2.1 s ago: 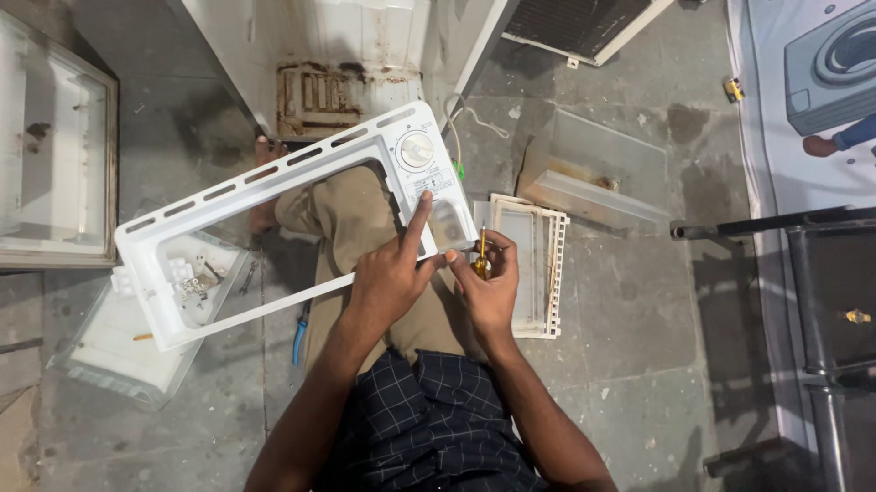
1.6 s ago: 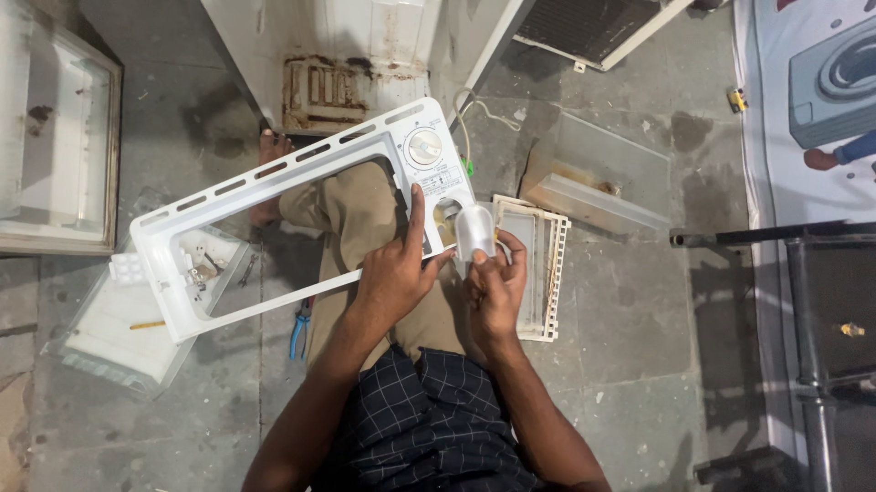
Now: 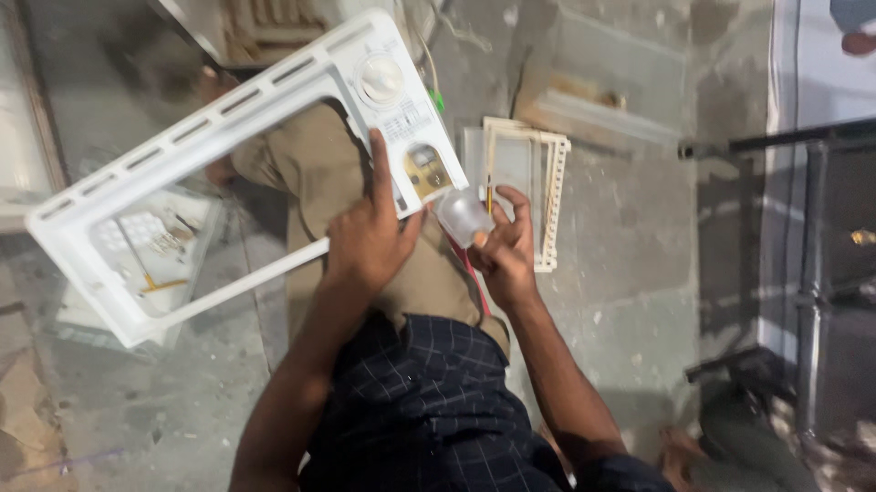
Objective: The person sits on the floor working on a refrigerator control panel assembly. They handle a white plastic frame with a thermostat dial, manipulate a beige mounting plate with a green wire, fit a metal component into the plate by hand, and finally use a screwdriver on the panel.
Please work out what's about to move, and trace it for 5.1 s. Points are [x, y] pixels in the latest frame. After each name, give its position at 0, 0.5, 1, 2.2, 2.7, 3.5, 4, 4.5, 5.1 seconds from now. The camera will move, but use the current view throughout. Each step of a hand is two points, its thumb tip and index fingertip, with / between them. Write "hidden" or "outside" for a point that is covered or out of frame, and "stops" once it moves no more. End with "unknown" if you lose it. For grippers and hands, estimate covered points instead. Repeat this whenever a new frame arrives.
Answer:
white plastic frame with thermostat dial: [246, 180] [154, 210] [194, 154] [193, 187] [211, 182] [211, 186] [196, 252] [190, 266] [250, 242]
yellow-handled screwdriver: [490, 205] hidden hidden [314, 159] [337, 194] [212, 212] [201, 193] [137, 210] [207, 188]
beige mounting plate with green wire: [427, 172] [320, 212] [346, 164] [334, 128] [353, 137] [357, 139] [366, 136] [435, 131] [468, 145]
small clear light bulb: hidden hidden hidden hidden hidden [337, 142] [344, 124] [457, 147] [502, 157]
left hand: [426, 213]/[369, 135] [330, 241]/[264, 185] [352, 196]/[296, 133] [328, 156]/[338, 127] [325, 173]/[332, 163] [165, 180]/[186, 115] [141, 133]/[206, 90] [69, 132]/[177, 128] [185, 126]/[248, 127]
right hand: [481, 236]/[500, 192] [411, 241]/[417, 252] [455, 208]/[475, 218] [356, 185]/[361, 170] [398, 115]/[362, 117] [411, 119]/[363, 112] [412, 143]/[378, 108] [510, 144]/[485, 114] [548, 131]/[509, 107]

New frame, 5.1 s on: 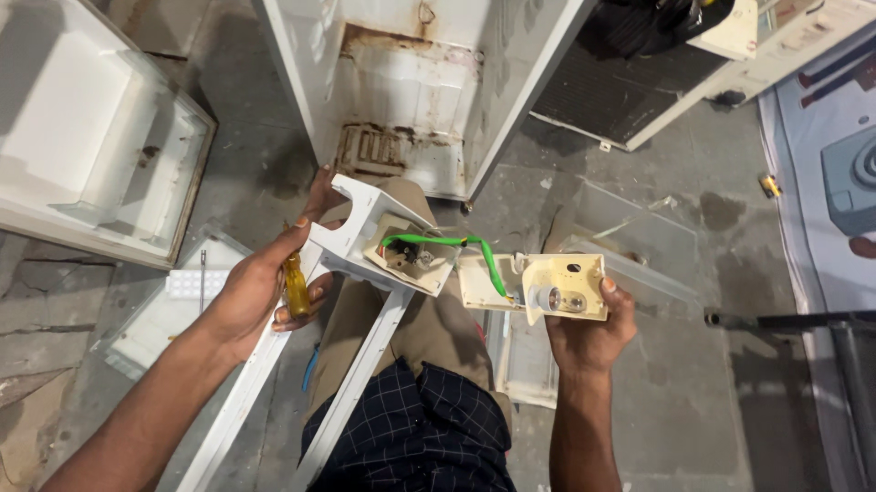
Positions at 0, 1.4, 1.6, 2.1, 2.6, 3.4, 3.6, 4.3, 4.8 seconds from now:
white plastic frame with thermostat dial: [312, 335] [301, 388] [320, 389] [334, 399] [333, 396] [311, 292] [305, 307] [302, 282] [301, 269]
yellow-handled screwdriver: [294, 277] hidden hidden hidden hidden hidden hidden [375, 238] [363, 240]
beige mounting plate with green wire: [531, 284] [500, 315] [517, 342] [547, 375] [535, 359] [400, 219] [403, 225] [398, 216] [392, 218]
small clear light bulb: [564, 301] [532, 327] [536, 364] [609, 381] [596, 377] [445, 243] [446, 245] [439, 253] [433, 261]
left hand: [299, 225]/[345, 235] [323, 260]/[325, 270] [362, 281]/[370, 277] [411, 300]/[425, 268] [446, 341]/[441, 297] [378, 222]/[395, 231] [397, 225]/[395, 240] [398, 223]/[403, 241] [395, 233]/[394, 242]
right hand: [613, 283]/[574, 257] [588, 314]/[555, 289] [610, 363]/[604, 336] [637, 369]/[635, 343] [624, 373]/[625, 339] [455, 242]/[444, 228] [451, 250]/[440, 240] [425, 266]/[432, 253] [439, 262]/[440, 254]

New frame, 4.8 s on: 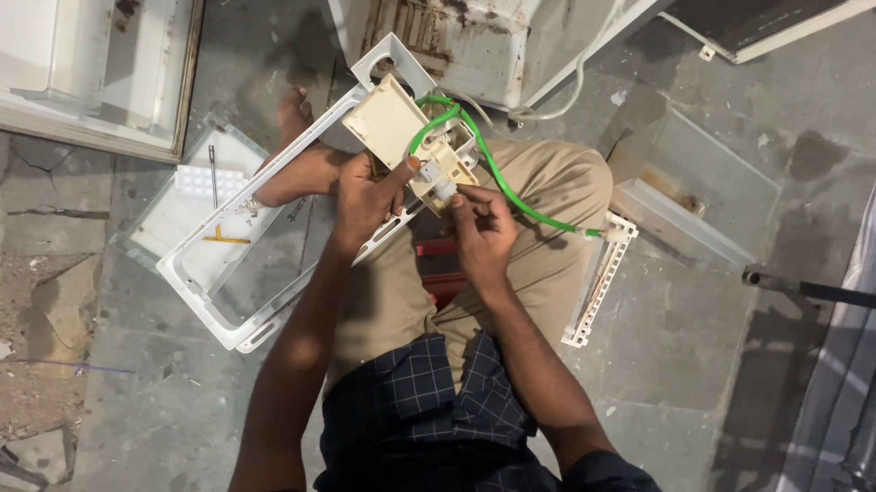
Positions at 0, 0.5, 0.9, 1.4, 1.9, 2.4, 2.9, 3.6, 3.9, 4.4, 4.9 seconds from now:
beige mounting plate with green wire: [408, 142] [403, 138] [405, 137] [404, 136] [402, 131] [392, 123] stops
small clear light bulb: [453, 198] [445, 197] [443, 198] [438, 198] [432, 196] [414, 167] [407, 157] [419, 163] stops
left hand: [411, 163]/[409, 170] [394, 146]/[397, 161] [410, 155]/[409, 164] [405, 146]/[405, 160] [399, 140]/[399, 149] [382, 119]/[380, 127] [375, 119]/[376, 118] [384, 118]/[378, 117] [383, 118]/[377, 116] [383, 115]/[379, 106] [379, 121]/[374, 119]
right hand: [459, 201]/[462, 191] [449, 196]/[445, 190] [444, 200]/[450, 190] [434, 205]/[446, 193] [432, 201]/[447, 184] [401, 178]/[427, 163] [399, 175]/[413, 150] [401, 175]/[432, 160] [409, 178]/[428, 160] [399, 182]/[434, 163] [416, 184]/[426, 163]

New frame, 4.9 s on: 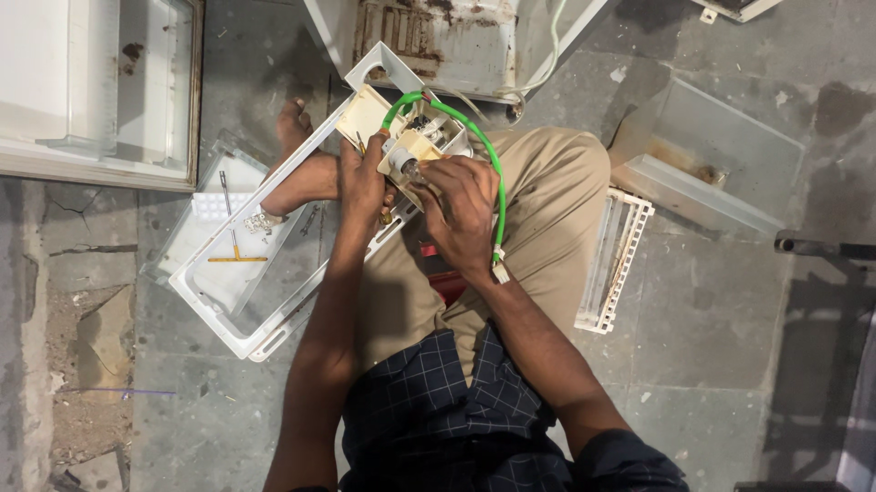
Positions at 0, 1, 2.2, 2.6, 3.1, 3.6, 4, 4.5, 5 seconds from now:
yellow-handled screwdriver: [376, 186] [375, 188] [371, 191] [372, 190] [370, 191] [371, 193] [372, 193] [376, 193] [376, 209]
beige mounting plate with green wire: [389, 138] [388, 142] [386, 143] [386, 144] [385, 147] [385, 147] [385, 147] [395, 157] [394, 154]
small clear light bulb: [415, 172] [415, 178] [413, 185] [411, 186] [413, 190] [412, 188] [416, 192] [463, 174] [465, 157]
right hand: [419, 192]/[426, 170] [409, 195]/[426, 169] [409, 202]/[422, 181] [411, 203]/[416, 182] [401, 212]/[427, 179] [406, 203]/[423, 177] [412, 207]/[427, 187] [470, 187]/[470, 164] [471, 175]/[479, 147]

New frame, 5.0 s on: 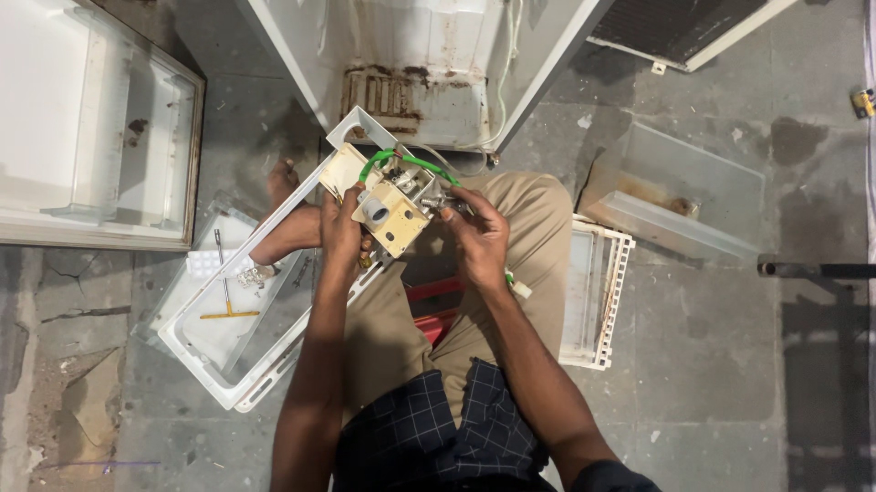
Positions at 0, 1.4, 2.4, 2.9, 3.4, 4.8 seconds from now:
small clear light bulb: [439, 198] [446, 191] [395, 131] [410, 147] [387, 149] [402, 154]
left hand: [355, 187]/[355, 186] [358, 186]/[360, 182] [361, 167]/[359, 155] [363, 173]/[364, 170] [361, 173]/[359, 159] [361, 179]/[364, 178]
right hand: [446, 214]/[451, 188] [458, 208]/[458, 173] [404, 167]/[427, 140] [415, 175]/[459, 133] [403, 183]/[420, 156] [424, 180]/[431, 166]

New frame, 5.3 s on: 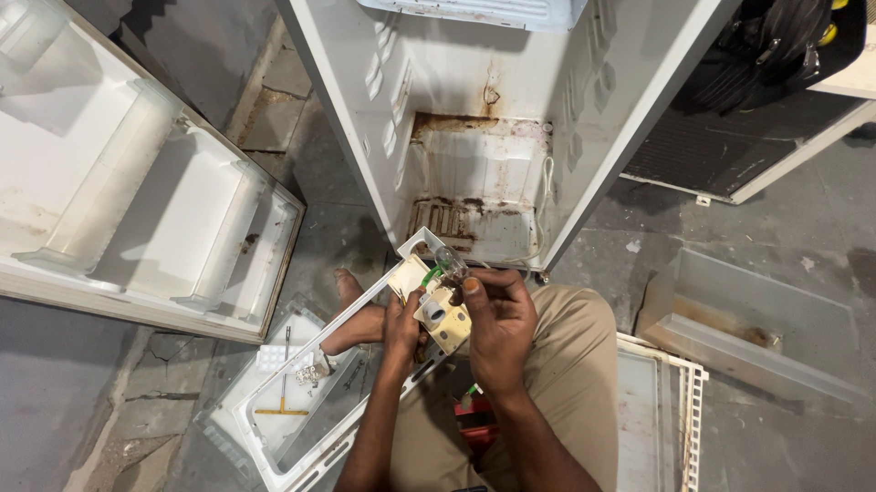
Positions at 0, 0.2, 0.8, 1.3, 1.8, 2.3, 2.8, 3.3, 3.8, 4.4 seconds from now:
beige mounting plate with green wire: [430, 302] [430, 302] [430, 303] [428, 303] [429, 304] [428, 303] [424, 305] [427, 303] [417, 302] [412, 295]
small clear light bulb: [452, 267] [452, 265] [454, 264] [457, 265] [464, 261] [464, 260] [461, 267] [454, 265] [442, 272] [443, 306]
left hand: [416, 288]/[419, 287] [417, 288]/[419, 287] [417, 289]/[418, 288] [417, 289]/[417, 285] [416, 290]/[417, 287] [415, 290]/[414, 285] [415, 289]/[416, 284] [407, 291]/[413, 289] [399, 288]/[413, 296] [402, 292]/[389, 286]
right hand: [470, 282]/[472, 281] [471, 283]/[472, 280] [478, 282]/[481, 284] [486, 276]/[486, 281] [493, 266]/[486, 263] [495, 264]/[486, 261] [470, 269]/[467, 234] [451, 273]/[459, 246] [435, 282]/[436, 259] [443, 306]/[452, 290]

